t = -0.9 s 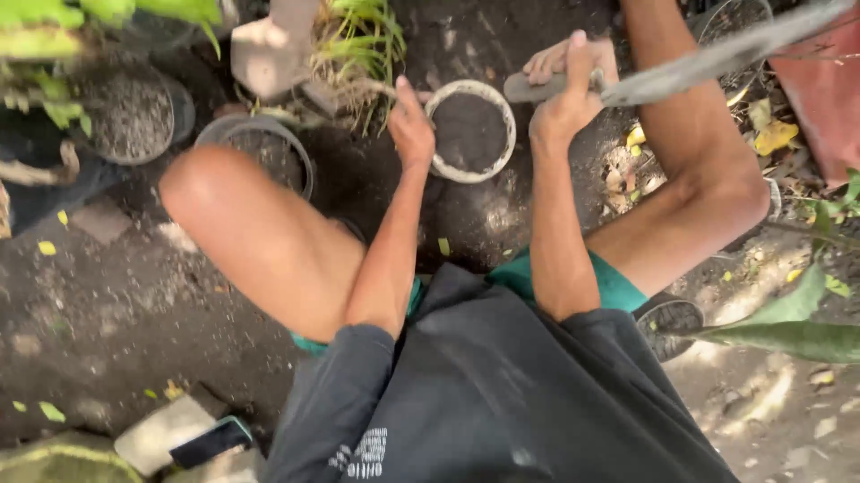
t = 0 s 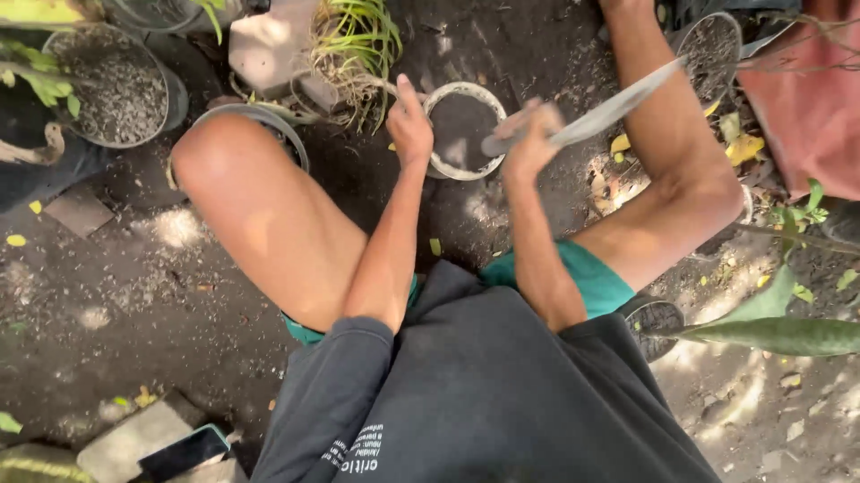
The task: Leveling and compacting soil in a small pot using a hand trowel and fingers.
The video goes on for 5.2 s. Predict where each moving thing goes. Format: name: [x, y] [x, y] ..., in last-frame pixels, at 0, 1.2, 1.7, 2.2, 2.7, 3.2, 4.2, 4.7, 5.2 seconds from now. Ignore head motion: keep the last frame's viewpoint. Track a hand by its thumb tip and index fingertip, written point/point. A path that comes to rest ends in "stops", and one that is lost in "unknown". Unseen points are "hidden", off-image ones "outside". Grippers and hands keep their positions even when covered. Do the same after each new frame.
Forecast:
long-bladed metal trowel with gray handle: [591, 118] [701, 174] [652, 151] [534, 135] [619, 128] [532, 101] [586, 108] [571, 83] [564, 82]
left hand: [402, 86]/[431, 108] [396, 89]/[422, 102] [397, 91]/[427, 115] [400, 91]/[427, 115] [397, 86]/[428, 108] [396, 87]/[426, 109] [396, 98]/[422, 124] stops
right hand: [540, 107]/[528, 127] [628, 103]/[591, 138] [550, 129]/[551, 141] [485, 126]/[483, 155] [524, 113]/[520, 114] [497, 110]/[503, 121] [498, 87]/[492, 97] [498, 59]/[491, 73] [500, 59]/[499, 79]

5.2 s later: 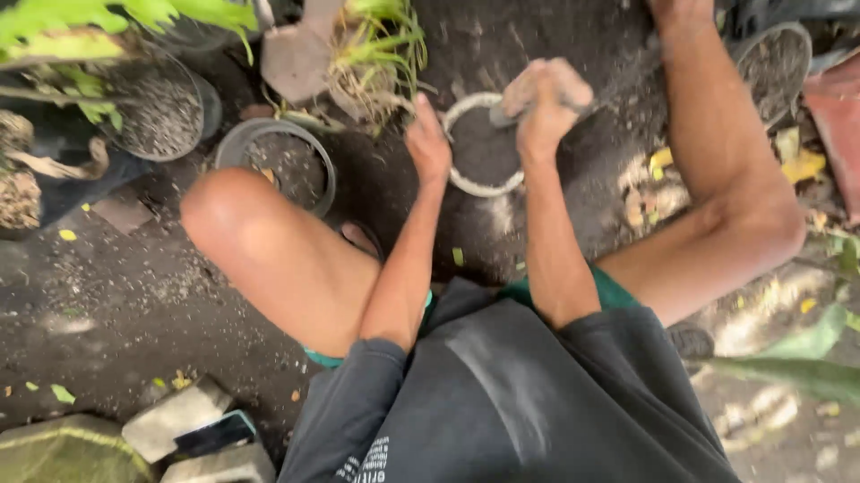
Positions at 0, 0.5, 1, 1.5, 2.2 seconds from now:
long-bladed metal trowel with gray handle: [601, 102] [637, 141] [658, 160] [660, 120] [683, 113]
left hand: [419, 103]/[444, 132] [420, 104]/[441, 134] [422, 99]/[444, 127] [421, 100]/[447, 127] [432, 96]/[463, 112]
right hand: [532, 72]/[529, 94] [547, 106]/[540, 112] [573, 117]/[572, 137] [586, 92]/[576, 107] [626, 129]/[625, 131]

